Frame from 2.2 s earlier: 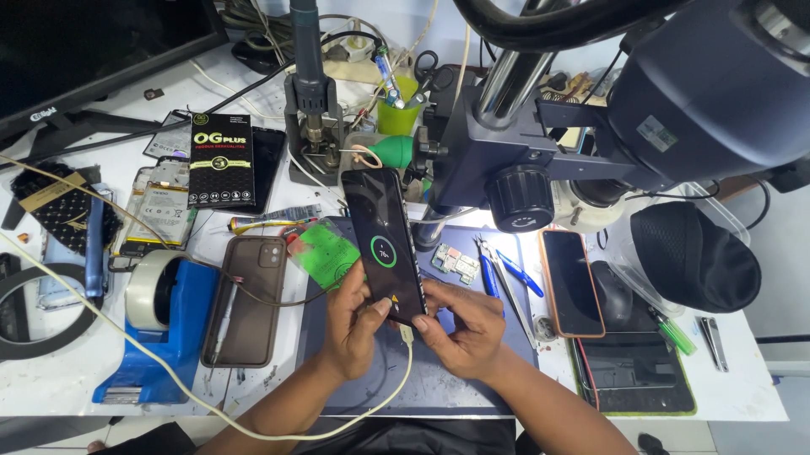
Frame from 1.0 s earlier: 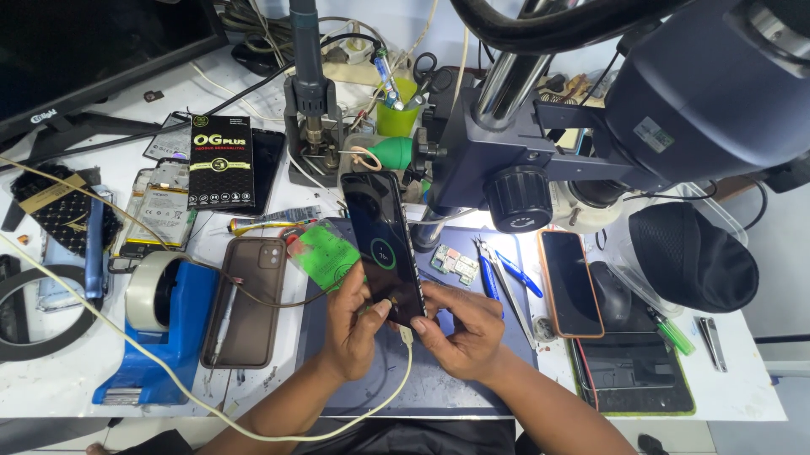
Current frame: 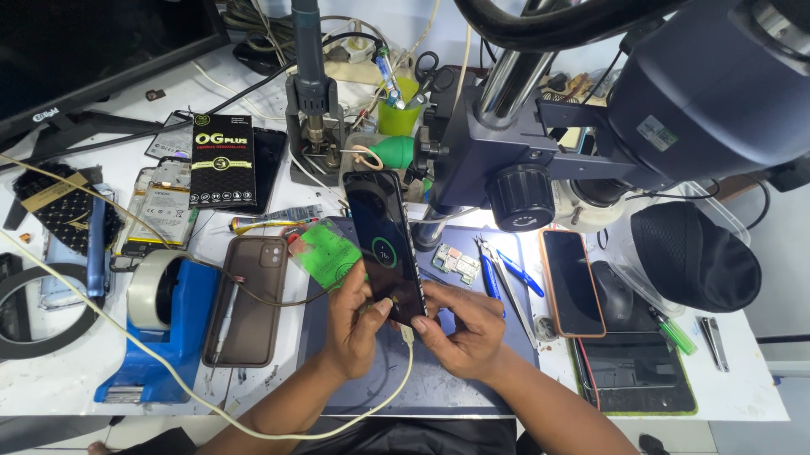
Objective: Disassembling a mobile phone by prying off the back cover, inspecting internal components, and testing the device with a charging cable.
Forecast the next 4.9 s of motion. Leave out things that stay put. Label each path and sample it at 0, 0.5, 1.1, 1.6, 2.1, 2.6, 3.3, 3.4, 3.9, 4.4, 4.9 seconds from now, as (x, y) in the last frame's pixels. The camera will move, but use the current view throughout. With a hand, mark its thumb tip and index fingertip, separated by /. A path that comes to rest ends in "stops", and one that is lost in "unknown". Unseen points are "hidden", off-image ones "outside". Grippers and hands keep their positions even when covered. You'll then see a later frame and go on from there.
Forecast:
black smartphone with exposed battery: (385, 248) (378, 249) (383, 280) (389, 288) stops
left hand: (387, 300)/(395, 285) (376, 281)/(383, 271) (382, 267)/(388, 252) (389, 273)/(394, 265) (391, 271)/(394, 268) (390, 271)/(391, 270) (390, 273)/(395, 267) stops
right hand: (417, 317)/(424, 286) (417, 308)/(417, 283) (414, 286)/(405, 281) (419, 284)/(413, 284) (417, 283)/(412, 287) stops

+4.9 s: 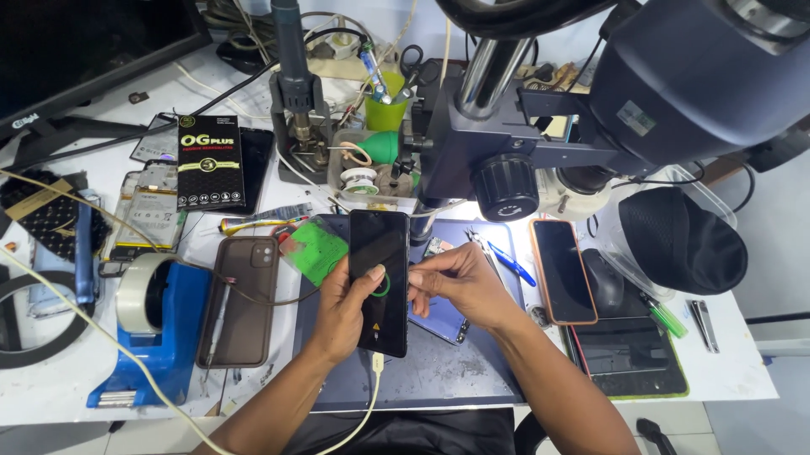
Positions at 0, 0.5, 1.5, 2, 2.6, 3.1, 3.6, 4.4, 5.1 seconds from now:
black smartphone with exposed battery: (378, 283) (380, 284) (285, 264) (359, 254) (373, 288) (365, 285) (424, 286) (488, 317) (409, 333)
white charging cable: (166, 398) (166, 398) (165, 406) (206, 310) stops
blue phone back cover: (438, 321) (438, 321) (438, 321) (438, 321) (438, 321) (438, 321) (438, 321) (372, 269) (331, 238)
left hand: (379, 268)/(385, 257) (377, 269)/(383, 257) (275, 275)/(311, 223) (349, 276)/(386, 245) (339, 251)/(407, 246) (323, 246)/(395, 237) (398, 296)/(417, 284) (367, 308)/(347, 226) (322, 270)/(296, 213)
right hand: (408, 278)/(401, 283) (408, 277)/(400, 282) (366, 370)/(403, 397) (348, 353)/(343, 272) (497, 273)/(501, 269) (507, 273)/(509, 268) (432, 352)/(441, 258) (520, 370)/(481, 290) (437, 373)/(409, 304)

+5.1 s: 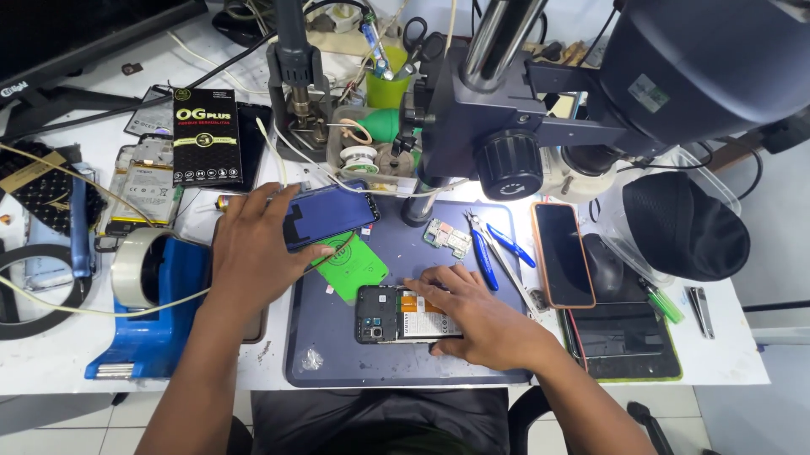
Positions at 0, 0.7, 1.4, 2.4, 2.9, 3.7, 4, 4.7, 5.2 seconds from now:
black smartphone with exposed battery: (408, 315) (413, 314) (413, 314) (413, 314) (413, 314) (440, 344) (470, 325) (502, 248) (488, 249)
blue phone back cover: (329, 216) (325, 208) (339, 216) (326, 238) (338, 226) (368, 268) (370, 254) (418, 326) (416, 331)
left hand: (320, 250)/(294, 192) (302, 207)/(306, 201) (344, 235)/(328, 202) (279, 198)/(283, 189) (330, 263)/(315, 207) (342, 309)/(359, 234) (344, 289)/(354, 223) (391, 361)/(419, 293) (365, 240)/(365, 216)
right hand: (434, 354)/(407, 286) (421, 279)/(420, 264) (418, 278)/(419, 266) (419, 277)/(420, 266) (466, 254)/(447, 251) (476, 376)/(443, 307) (500, 361)/(474, 296) (512, 290)/(528, 242) (500, 292)/(507, 234)

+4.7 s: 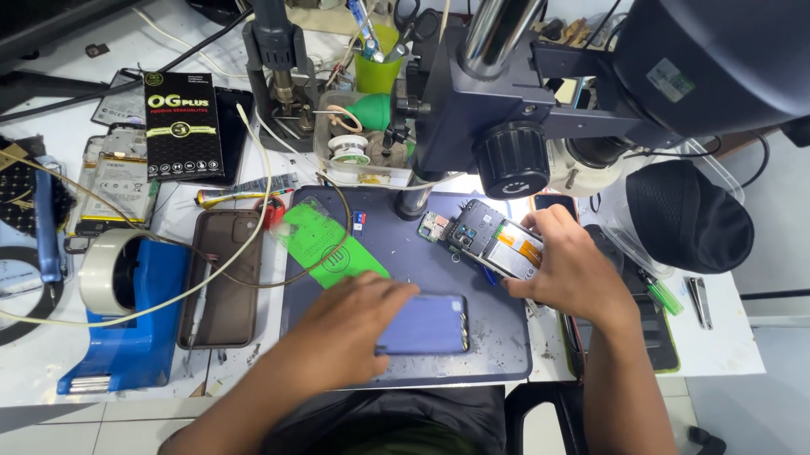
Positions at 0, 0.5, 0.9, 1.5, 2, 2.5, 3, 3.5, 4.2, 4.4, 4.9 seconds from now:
black smartphone with exposed battery: (499, 243) (484, 244) (483, 243) (477, 244) (505, 230) (501, 229) (502, 234) (501, 236) (402, 269) stops
SIM tray with red and blue card: (359, 219) (359, 219) (357, 222) (363, 232) (410, 329) stops
left hand: (384, 363)/(411, 292) (355, 235)/(354, 209) (356, 241)/(353, 215) (371, 248)/(369, 238) (390, 297)/(397, 286) (356, 231)/(349, 233) (378, 278)/(374, 286) (322, 301)/(319, 303) (387, 280)/(381, 261) (384, 278)/(378, 259) (380, 293)/(374, 220)
right hand: (509, 286)/(526, 236) (497, 289)/(504, 228) (495, 289)/(502, 229) (490, 291)/(498, 228) (514, 271)/(523, 213) (511, 271)/(519, 211) (510, 274)/(519, 214) (512, 276)/(520, 214) (443, 290)/(420, 274) (445, 277)/(417, 277) (414, 311)/(417, 268)

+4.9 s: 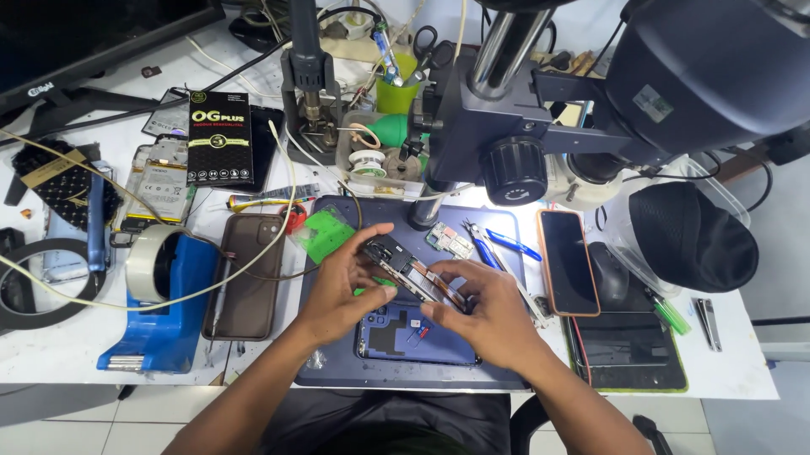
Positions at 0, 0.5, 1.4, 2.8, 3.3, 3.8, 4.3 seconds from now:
black smartphone with exposed battery: (413, 272) (434, 271) (493, 238) stops
blue phone back cover: (415, 335) (415, 335) (395, 270) (441, 287) (415, 280) (394, 268) (408, 265)
green plastic sheet: (325, 238) (325, 238) (325, 238) (301, 258) (314, 265) (321, 256) (307, 236)
left hand: (394, 291)/(391, 224) (392, 279)/(382, 221) (391, 313)/(385, 232) (314, 268)/(291, 266) (330, 234)/(323, 220) (329, 234)/(326, 208) (412, 293)/(406, 270)
right hand: (424, 308)/(429, 271) (449, 306)/(454, 256) (545, 228)/(550, 224) (463, 329)/(460, 262) (434, 323)/(439, 256) (410, 304)/(421, 250) (435, 321)/(442, 311)

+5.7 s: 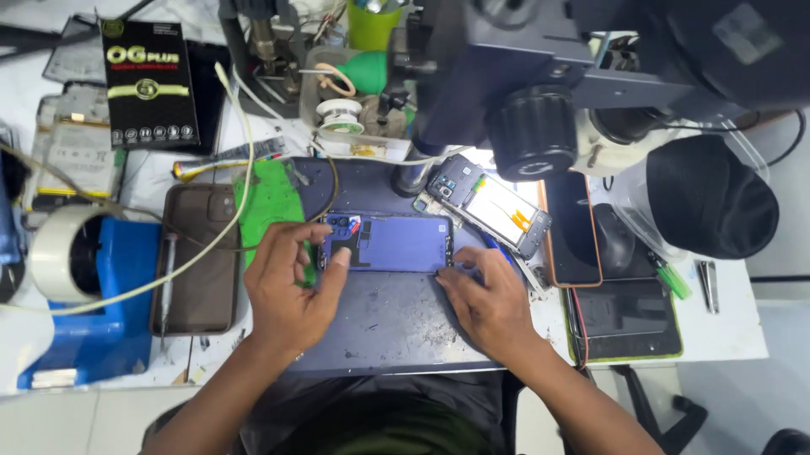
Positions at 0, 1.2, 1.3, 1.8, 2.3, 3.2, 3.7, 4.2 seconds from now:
blue phone back cover: (386, 244) (396, 260) (397, 262) (397, 261) (392, 267) (399, 283) (393, 287) (390, 286)
left hand: (344, 253)/(327, 234) (375, 289)/(355, 229) (375, 289)/(355, 229) (372, 294)/(355, 231) (366, 300)/(354, 231) (376, 319)/(367, 252) (369, 317)/(369, 256) (368, 320)/(363, 246)
right hand: (444, 279)/(443, 276) (502, 273)/(486, 264) (502, 273)/(486, 264) (502, 277)/(495, 274) (382, 331)/(375, 330) (429, 268)/(427, 280) (409, 258)/(398, 254) (414, 322)/(406, 250)

